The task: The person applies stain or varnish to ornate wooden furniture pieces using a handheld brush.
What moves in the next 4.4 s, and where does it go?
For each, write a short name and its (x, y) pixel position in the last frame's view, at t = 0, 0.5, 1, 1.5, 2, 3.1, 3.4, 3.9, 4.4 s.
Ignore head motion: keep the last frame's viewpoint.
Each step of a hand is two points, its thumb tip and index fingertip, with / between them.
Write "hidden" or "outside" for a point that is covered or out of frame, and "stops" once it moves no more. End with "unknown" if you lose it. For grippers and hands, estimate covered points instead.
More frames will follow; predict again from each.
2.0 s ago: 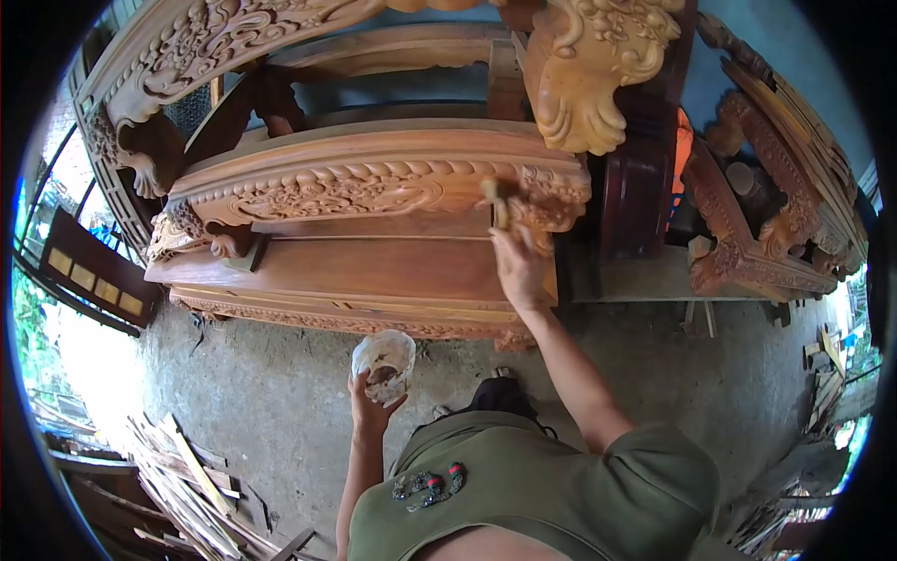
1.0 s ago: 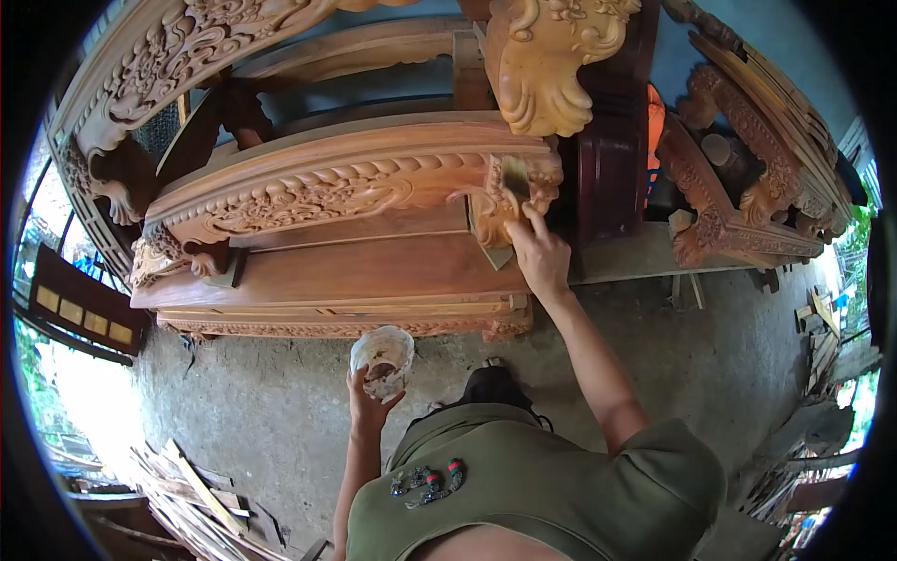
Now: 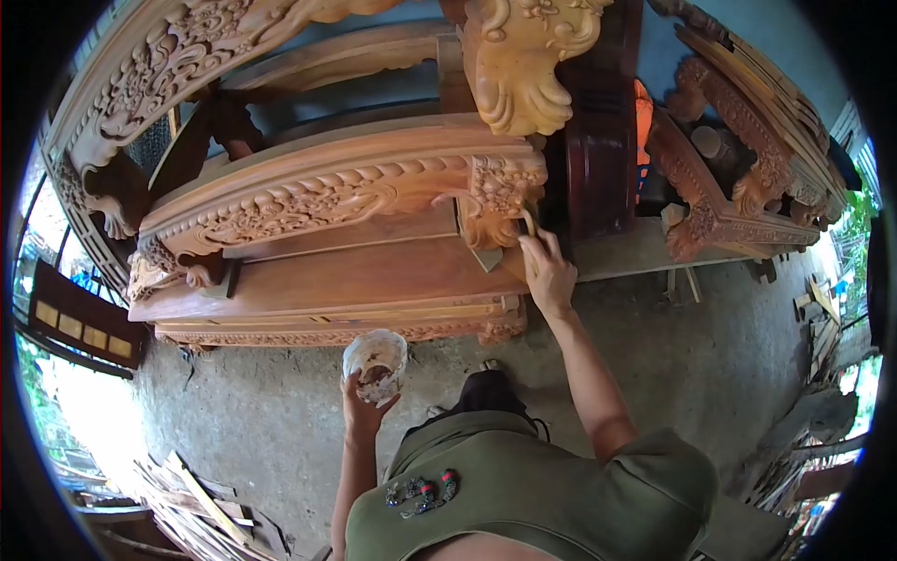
wooden-handled paintbrush: (531, 229) (541, 219) (457, 254) (402, 338) (446, 205) (428, 186) (409, 190) (346, 204) (334, 210)
clear plastic stain container: (374, 365) (383, 367) (388, 362) (387, 357) (367, 361) (348, 315) (339, 306) (285, 297) (280, 300)
left hand: (354, 371)/(363, 361) (364, 373)/(369, 363) (370, 370)/(365, 359) (374, 367)/(355, 354) (345, 372)/(338, 365) (326, 321)/(335, 318) (330, 319)/(329, 309) (264, 291)/(282, 288) (258, 294)/(280, 292)
right hand: (524, 245)/(522, 239) (535, 231)/(534, 224) (470, 271)/(461, 268) (415, 343)/(412, 338) (451, 215)/(448, 207) (435, 201)/(431, 194) (419, 212)/(416, 205) (352, 227)/(351, 215) (332, 225)/(331, 216)

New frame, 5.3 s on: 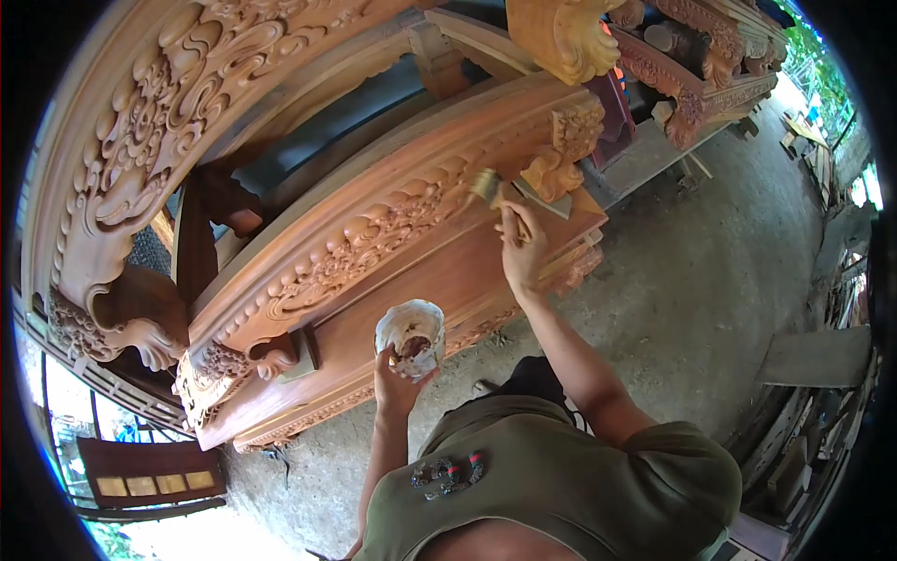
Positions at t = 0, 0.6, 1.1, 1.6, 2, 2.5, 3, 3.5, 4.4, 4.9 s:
wooden-handled paintbrush: (503, 199) (482, 226) (455, 246) (438, 216) (405, 229) (395, 230) (385, 259) (355, 264) (413, 262) (377, 261)
clear plastic stain container: (411, 337) (416, 334) (407, 340) (406, 342) (399, 348) (402, 349) (402, 344) (400, 348) (401, 340) (390, 354)
left hand: (386, 344)/(399, 333) (392, 338)/(407, 329) (384, 347)/(396, 336) (381, 352)/(393, 338) (376, 359)/(382, 344) (379, 360)/(384, 343) (378, 356)/(384, 340) (376, 357)/(388, 345) (375, 349)/(386, 335) (374, 365)/(370, 353)
right hand: (504, 209)/(499, 202) (504, 224)/(498, 217) (463, 258)/(459, 249) (450, 247)/(444, 232) (421, 262)/(412, 247) (414, 255)/(405, 243) (395, 271)/(389, 261) (372, 280)/(364, 271) (427, 272)/(418, 262) (401, 284)/(389, 275)

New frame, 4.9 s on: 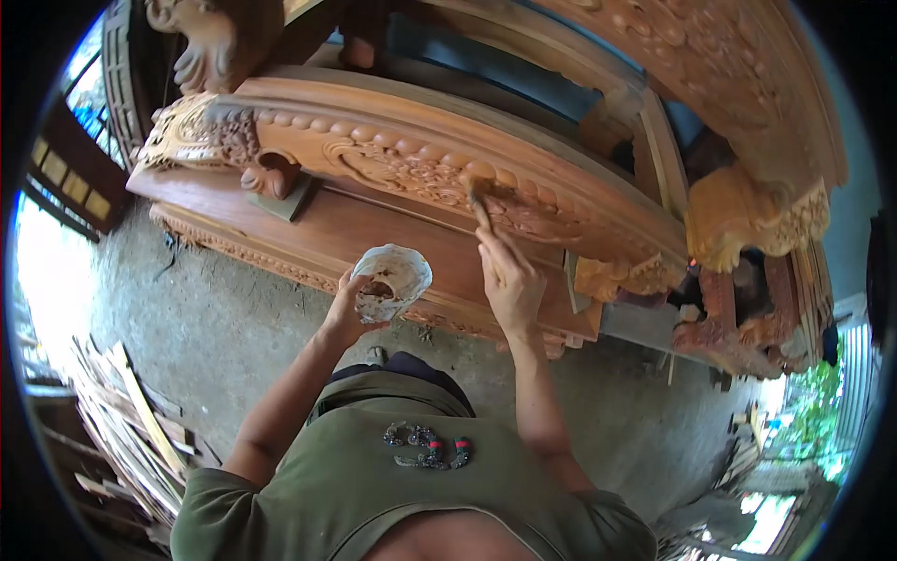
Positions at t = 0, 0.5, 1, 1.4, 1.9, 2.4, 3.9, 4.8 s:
wooden-handled paintbrush: (482, 216) (465, 195) (421, 289) (470, 183) (413, 169) (338, 196) (454, 227) (312, 149)
clear plastic stain container: (390, 282) (373, 285) (393, 286) (372, 275) (283, 262) (250, 257) (216, 259) (221, 265)
left hand: (371, 279)/(370, 263) (350, 283)/(341, 274) (378, 291)/(360, 276) (358, 283)/(347, 258) (259, 260)/(264, 250) (225, 253)/(244, 249) (194, 255)/(215, 251) (201, 264)/(219, 259)
right hand: (479, 252)/(479, 235) (469, 228)/(465, 210) (425, 294)/(418, 282) (472, 218)/(476, 188) (403, 208)/(404, 187) (344, 220)/(346, 202) (432, 242)/(445, 228) (301, 184)/(305, 165)

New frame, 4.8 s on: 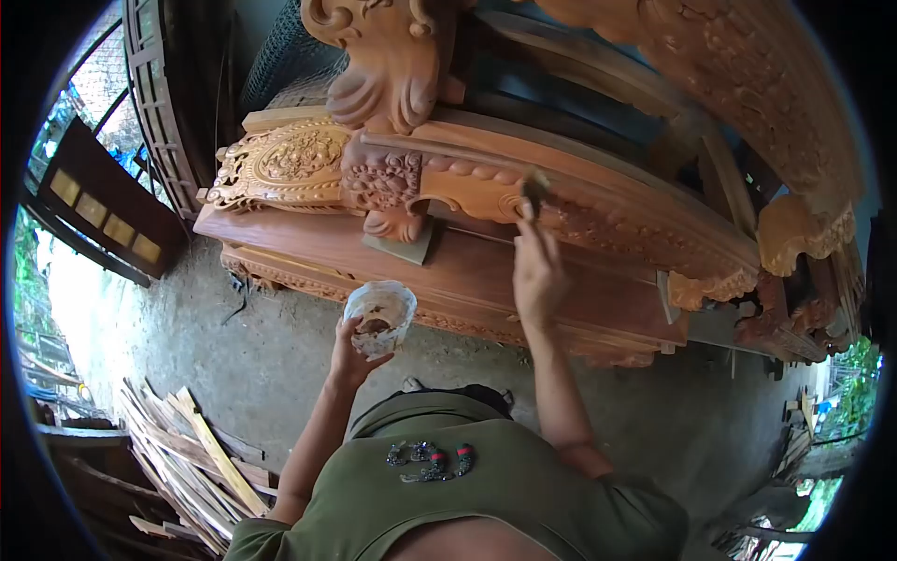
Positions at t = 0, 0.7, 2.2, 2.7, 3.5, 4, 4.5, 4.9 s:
wooden-handled paintbrush: (531, 208) (460, 207) (473, 231) (511, 213) (508, 232) (582, 233) (407, 293) (370, 181)
clear plastic stain container: (378, 317) (382, 306) (388, 299) (392, 304) (382, 321) (396, 306) (404, 281) (337, 281)
left hand: (359, 319)/(368, 310) (359, 305)/(363, 300) (362, 297)/(370, 294) (370, 303)/(378, 300) (360, 317)/(368, 317) (373, 306)/(376, 303) (385, 291)/(368, 276) (317, 280)/(312, 277)
right hand: (521, 240)/(525, 222) (462, 236)/(459, 220) (478, 254)/(476, 238) (517, 243)/(515, 228) (512, 256)/(507, 241) (571, 247)/(569, 234) (412, 303)/(407, 293) (378, 212)/(369, 195)

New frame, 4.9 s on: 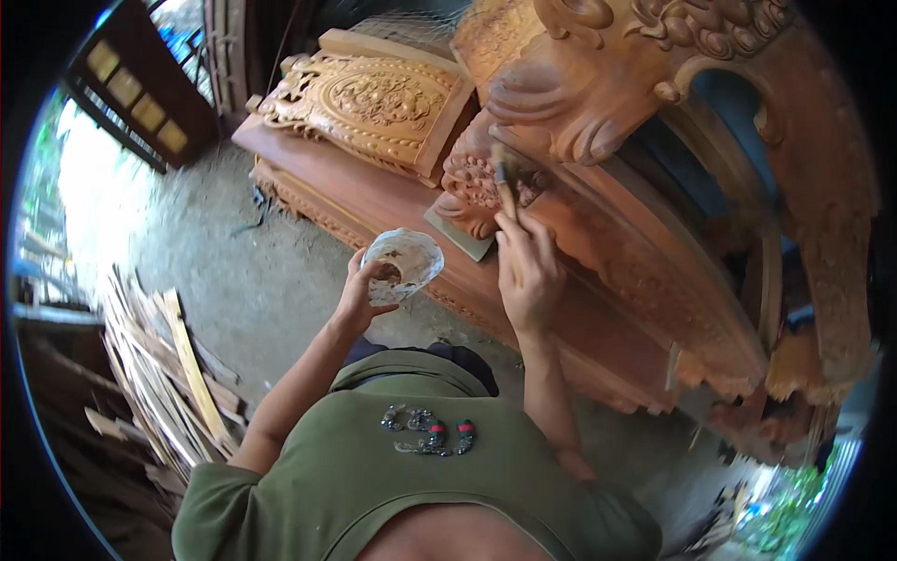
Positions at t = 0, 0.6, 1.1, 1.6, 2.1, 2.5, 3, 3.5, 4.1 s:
wooden-handled paintbrush: (506, 199) (426, 214) (455, 184) (448, 202) (422, 224) (467, 200) (473, 228) (471, 236) (486, 233)
clear plastic stain container: (401, 265) (322, 229) (320, 221) (301, 212) (300, 207) (312, 209) stops
left hand: (381, 261)/(370, 248) (300, 217)/(313, 208) (298, 208)/(314, 203) (279, 199)/(303, 204) (277, 196)/(301, 201) (288, 196)/(311, 203) stops
right hand: (501, 237)/(501, 216) (416, 239)/(418, 223) (434, 214)/(442, 201) (435, 225)/(440, 212) (415, 243)/(422, 231) (445, 225)/(452, 212) (466, 240)/(475, 229) (463, 251)/(471, 240) (479, 247)/(489, 236)

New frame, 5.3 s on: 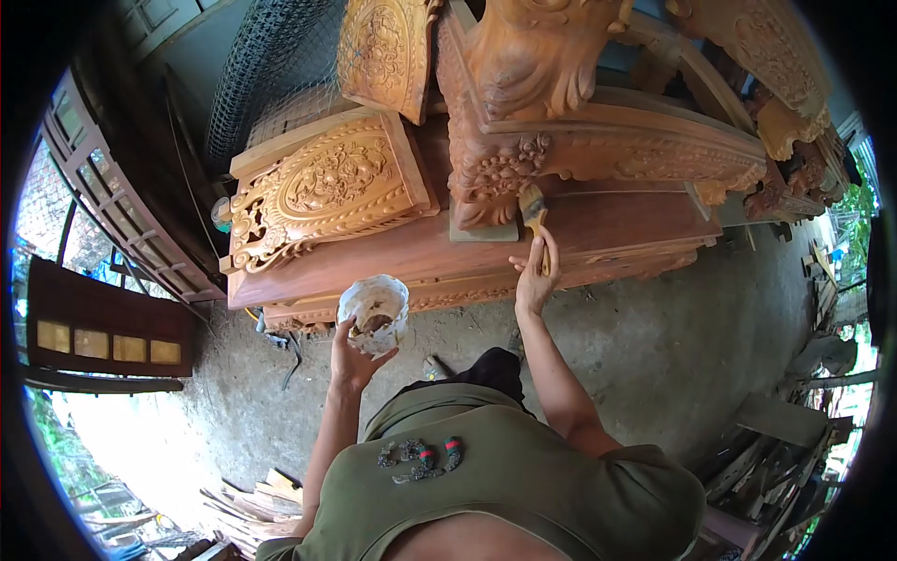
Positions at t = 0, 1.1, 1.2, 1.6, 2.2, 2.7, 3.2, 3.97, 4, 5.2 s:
wooden-handled paintbrush: (535, 219) (535, 210) (515, 217) (488, 225) (479, 207) (442, 219) (470, 218) (506, 220) (511, 218) (415, 307)
clear plastic stain container: hidden (381, 309) (385, 308) (386, 304) (385, 307) (388, 307) (387, 307) (387, 307) (387, 308) (404, 297)
right hand: (539, 236)/(538, 225) (550, 234)/(545, 219) (534, 231)/(526, 220) (515, 233)/(506, 223) (493, 233)/(490, 212) (460, 243)/(453, 227) (479, 247)/(475, 227) (511, 238)/(511, 221) (513, 238)/(514, 220) (418, 318)/(414, 301)

